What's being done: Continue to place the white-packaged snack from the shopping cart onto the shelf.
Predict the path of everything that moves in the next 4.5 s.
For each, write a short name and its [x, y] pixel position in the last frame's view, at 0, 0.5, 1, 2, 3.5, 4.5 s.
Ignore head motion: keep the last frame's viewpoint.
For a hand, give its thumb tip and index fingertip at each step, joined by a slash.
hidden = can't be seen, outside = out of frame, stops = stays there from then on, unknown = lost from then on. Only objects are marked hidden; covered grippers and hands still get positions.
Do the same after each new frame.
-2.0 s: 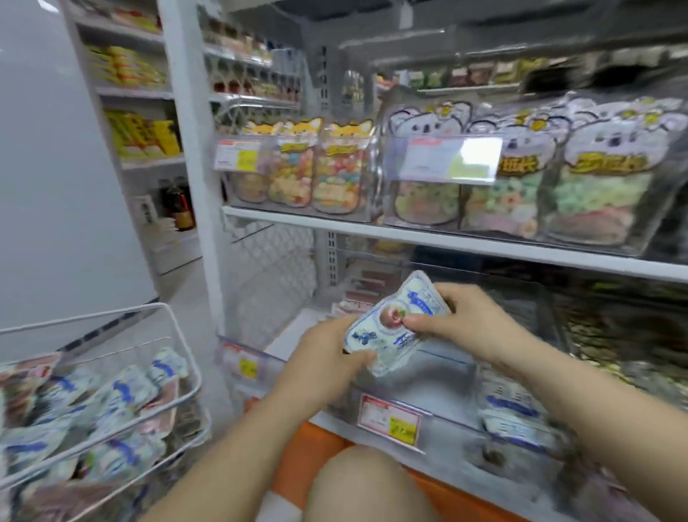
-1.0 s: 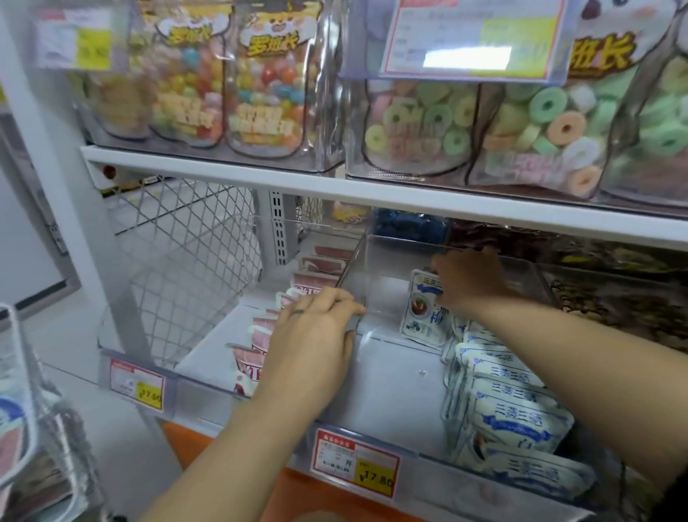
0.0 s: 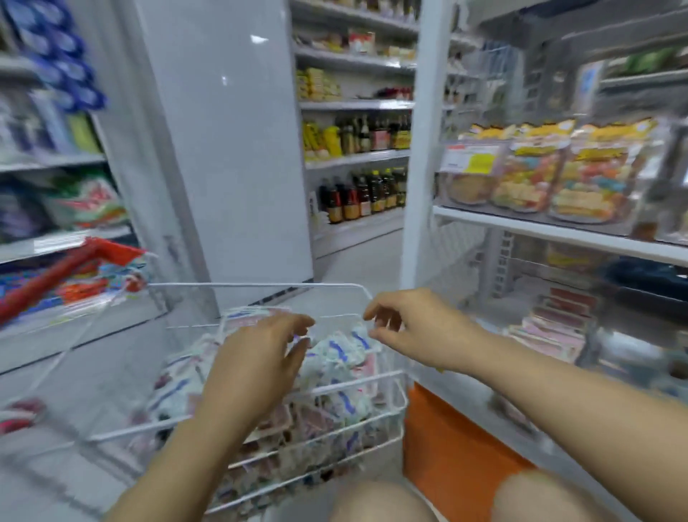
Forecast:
white and blue snack packet: hidden [336, 349] [426, 280] [683, 368] hidden hidden
left hand: [306, 342]/[314, 325] [274, 341]/[280, 324] [299, 345]/[308, 329] [605, 399]/[611, 380] [278, 350]/[285, 334] [299, 341]/[294, 307]
right hand: [369, 334]/[365, 323] [332, 360]/[350, 330] [437, 271]/[436, 264] outside [345, 353]/[339, 346] [384, 277]/[382, 283]

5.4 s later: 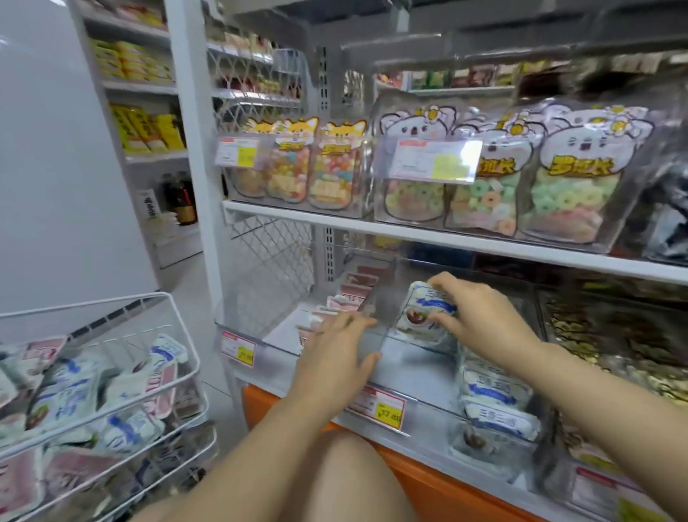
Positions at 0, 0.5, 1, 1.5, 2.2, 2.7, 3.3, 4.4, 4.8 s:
white and blue snack packet: [426, 313] [440, 328] [440, 328] [438, 326] [427, 329] hidden hidden hidden hidden
white and blue snack packet: [62, 400] [62, 400] [62, 400] [62, 400] [62, 400] [62, 400] [90, 412] [360, 317] [431, 316]
left hand: [377, 354]/[375, 321] [375, 367]/[379, 336] [376, 365]/[381, 334] [377, 363]/[383, 333] [256, 369]/[271, 348] outside outside [366, 338]/[360, 316] [376, 351]/[379, 318]
right hand: [427, 321]/[428, 292] [444, 327]/[439, 299] [444, 321]/[447, 305] [444, 320]/[441, 300] [305, 332]/[298, 318] [90, 398]/[95, 370] [56, 414]/[101, 392] [366, 336]/[353, 298] [432, 318]/[430, 295]

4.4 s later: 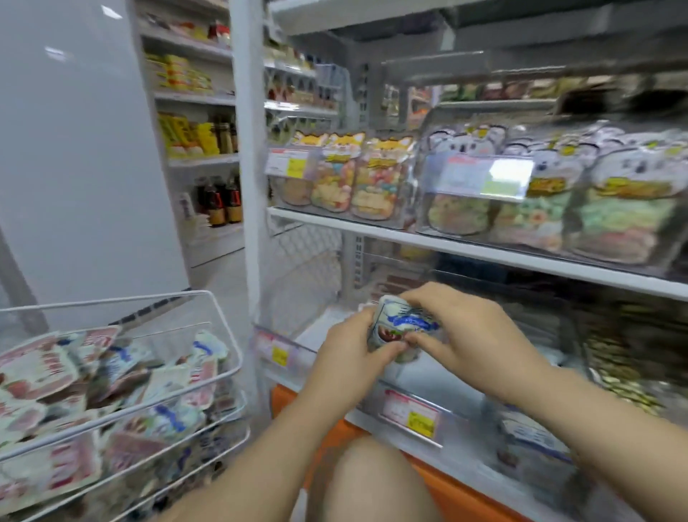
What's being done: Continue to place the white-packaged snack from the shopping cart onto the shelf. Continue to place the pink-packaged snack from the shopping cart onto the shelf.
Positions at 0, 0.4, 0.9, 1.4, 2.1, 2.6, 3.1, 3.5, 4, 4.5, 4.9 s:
white and blue snack packet: [400, 325] [465, 329] [471, 348] [469, 352] [463, 351] stops
pink and white snack packet: [183, 383] [183, 383] [183, 383] [183, 383] [183, 383] [183, 383] [183, 383] [173, 372] [261, 309] [351, 308] [350, 344]
left hand: [403, 346]/[397, 325] [408, 360]/[412, 328] [404, 367]/[410, 333] [405, 367]/[411, 335] [358, 368]/[368, 345] [84, 385]/[91, 369] [88, 378]/[96, 354] [92, 375]/[100, 356] [247, 340]/[252, 293] [339, 315]/[347, 304] [342, 356]/[340, 335]
right hand: [406, 344]/[395, 307] [465, 331]/[463, 308] [476, 348]/[477, 331] [484, 345]/[472, 327] [391, 343]/[382, 320] [182, 375]/[173, 362] [201, 390]/[209, 358] [195, 347]/[185, 338] [278, 296]/[275, 282] [363, 310]/[367, 293] [347, 329]/[348, 307]

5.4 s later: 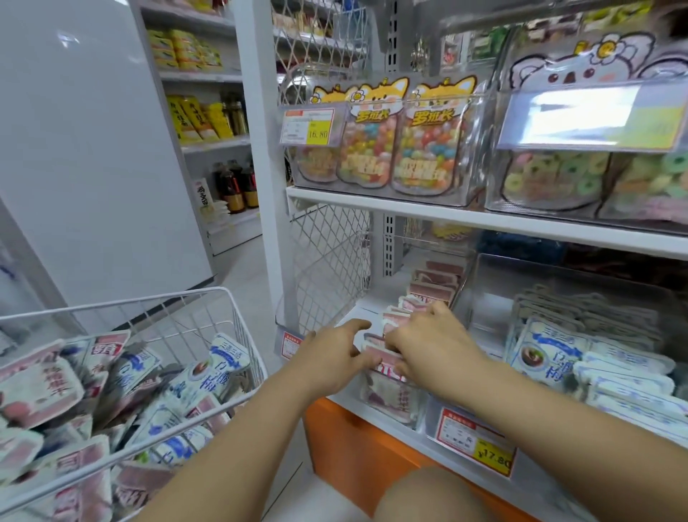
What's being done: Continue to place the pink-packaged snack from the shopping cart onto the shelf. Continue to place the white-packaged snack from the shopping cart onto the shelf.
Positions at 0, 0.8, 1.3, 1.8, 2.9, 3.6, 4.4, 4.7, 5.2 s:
pink and white snack packet: [389, 375] [390, 375] hidden hidden [374, 409] hidden hidden hidden hidden
white and blue snack packet: [214, 369] [214, 369] [214, 369] [211, 376] [265, 349] [509, 332] [545, 375] [558, 384] [558, 384]
left hand: [380, 353]/[370, 320] [378, 355]/[373, 331] [208, 377]/[222, 343] [104, 393]/[118, 360] [292, 387]/[280, 350] [491, 358]/[476, 324] [462, 383]/[459, 344] [455, 382]/[455, 341] [160, 410]/[170, 384]
right hand: [398, 353]/[397, 351] [382, 351]/[380, 343] [261, 363]/[258, 352] [210, 370]/[211, 332] [261, 380]/[280, 343] [499, 343]/[500, 312] [561, 357]/[542, 345] [503, 352]/[496, 325] [230, 374]/[229, 362]

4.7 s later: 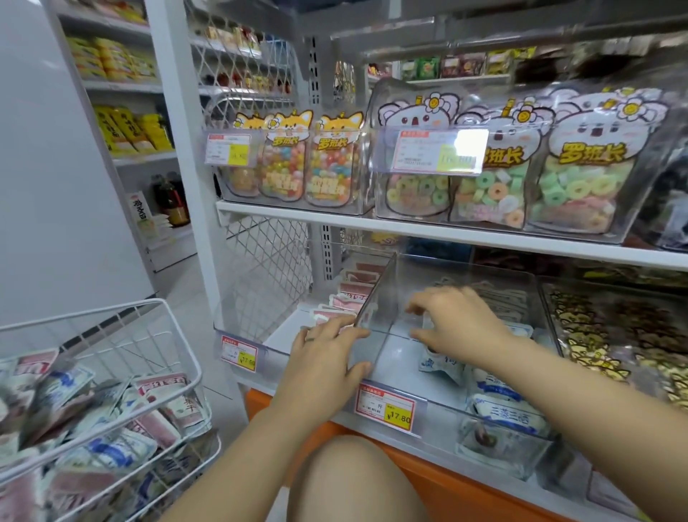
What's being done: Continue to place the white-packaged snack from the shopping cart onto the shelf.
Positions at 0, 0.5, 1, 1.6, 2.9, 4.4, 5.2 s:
white and blue snack packet: [110, 452] [112, 439] [114, 428] [74, 368] [439, 342] [434, 345] [434, 345]
left hand: [369, 360]/[369, 327] [93, 409]/[103, 386] outside outside [382, 367]/[382, 328] [137, 392]/[145, 367] outside
right hand: [408, 332]/[404, 311] [163, 370]/[162, 361] [121, 424]/[123, 409] [99, 340]/[117, 342] [445, 324]/[446, 321] [200, 357]/[198, 347] [140, 426]/[153, 413]

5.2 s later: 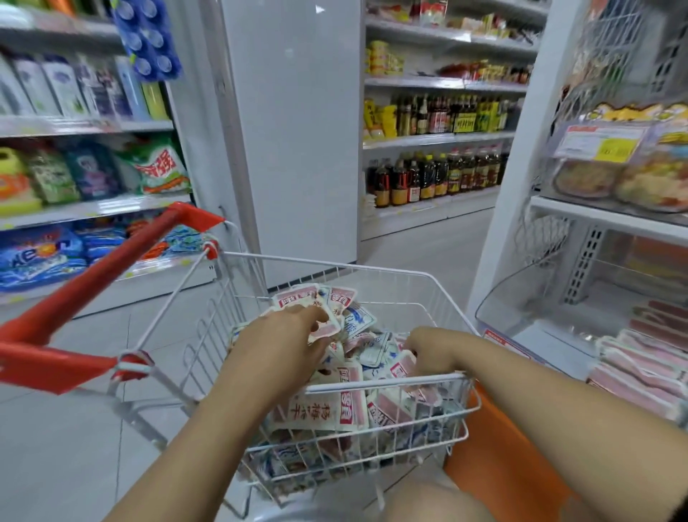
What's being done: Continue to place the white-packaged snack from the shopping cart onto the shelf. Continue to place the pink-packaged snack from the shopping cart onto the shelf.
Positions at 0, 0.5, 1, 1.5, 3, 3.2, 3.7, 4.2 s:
pink and white snack packet: [406, 371] [519, 299] [629, 313] [588, 290] [601, 307] [602, 306] [609, 305] [611, 305]
left hand: [331, 331]/[331, 310] [476, 323]/[468, 276] [622, 336]/[619, 326] [587, 302]/[579, 293] [597, 315]/[576, 301] [600, 317]/[577, 301] [594, 308]/[569, 284] [496, 306]/[496, 287]
right hand: [408, 378]/[420, 373] [524, 288]/[558, 301] [631, 346]/[632, 305] outside/[686, 329] outside outside outside [564, 341]/[551, 331]

